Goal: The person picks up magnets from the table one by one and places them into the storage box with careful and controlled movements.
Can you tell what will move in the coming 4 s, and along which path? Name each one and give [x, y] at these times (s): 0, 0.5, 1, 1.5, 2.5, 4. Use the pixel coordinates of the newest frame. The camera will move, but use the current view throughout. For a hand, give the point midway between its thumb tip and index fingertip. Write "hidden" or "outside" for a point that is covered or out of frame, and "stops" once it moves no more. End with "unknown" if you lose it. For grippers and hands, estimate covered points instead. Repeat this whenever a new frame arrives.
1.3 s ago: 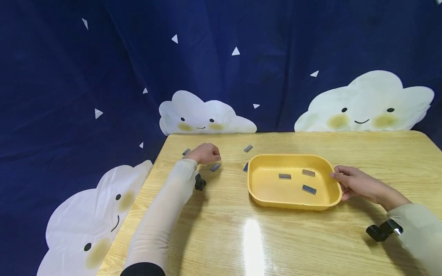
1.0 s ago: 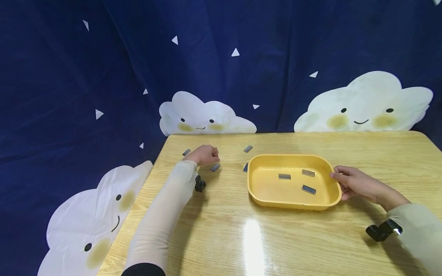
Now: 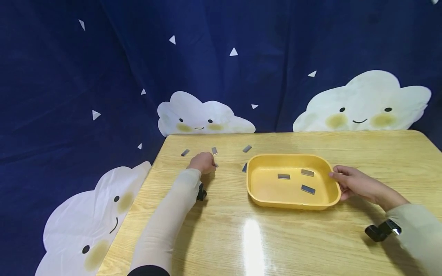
small grey metal magnet strip: [215, 166] [215, 166] [215, 165] [215, 165] [223, 160] [254, 163]
left hand: [215, 170] [215, 169] [214, 168] [213, 167] [225, 159] [253, 161]

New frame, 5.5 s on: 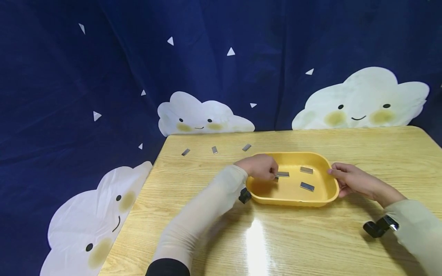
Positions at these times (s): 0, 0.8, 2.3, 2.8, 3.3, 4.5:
small grey metal magnet strip: [275, 179] [285, 182] hidden [285, 182] [284, 190] [284, 190]
left hand: [273, 176] [283, 178] [287, 179] [288, 175] [288, 177] [281, 173]

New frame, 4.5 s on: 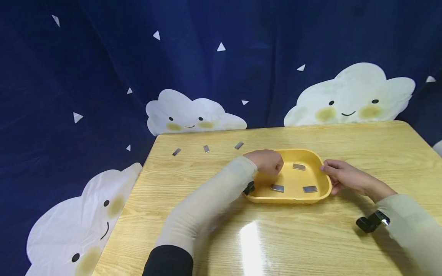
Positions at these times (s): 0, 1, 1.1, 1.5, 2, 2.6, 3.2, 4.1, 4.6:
left hand: [274, 171] [266, 165] [265, 163] [248, 157] [237, 155] [238, 160] [238, 163] stops

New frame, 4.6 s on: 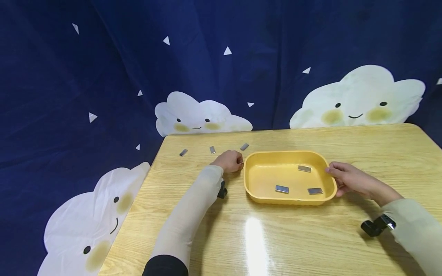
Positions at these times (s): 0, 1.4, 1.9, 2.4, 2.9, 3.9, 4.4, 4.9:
small grey metal magnet strip: [242, 163] [243, 151] [258, 155] [271, 160] [274, 161] [274, 160] [276, 163] [281, 167]
left hand: [243, 166] [244, 155] [257, 158] [269, 162] [272, 162] [272, 162] [274, 164] [278, 167]

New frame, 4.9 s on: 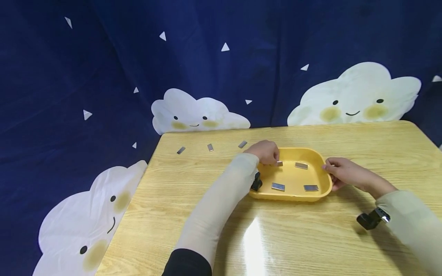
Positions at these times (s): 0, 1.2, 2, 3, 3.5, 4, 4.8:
small grey metal magnet strip: [279, 164] [279, 168] [284, 171] [289, 175] stops
left hand: [276, 165] [278, 167] [280, 168] [288, 171] [284, 166] [272, 153] [236, 136]

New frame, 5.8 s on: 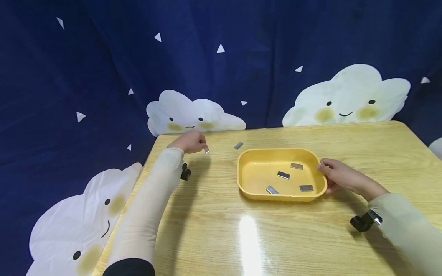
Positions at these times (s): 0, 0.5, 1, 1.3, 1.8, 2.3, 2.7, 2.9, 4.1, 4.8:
left hand: [207, 148] [182, 150] [181, 151] [181, 156] [182, 160] [179, 161] [182, 161] [182, 162] [176, 163] [170, 167]

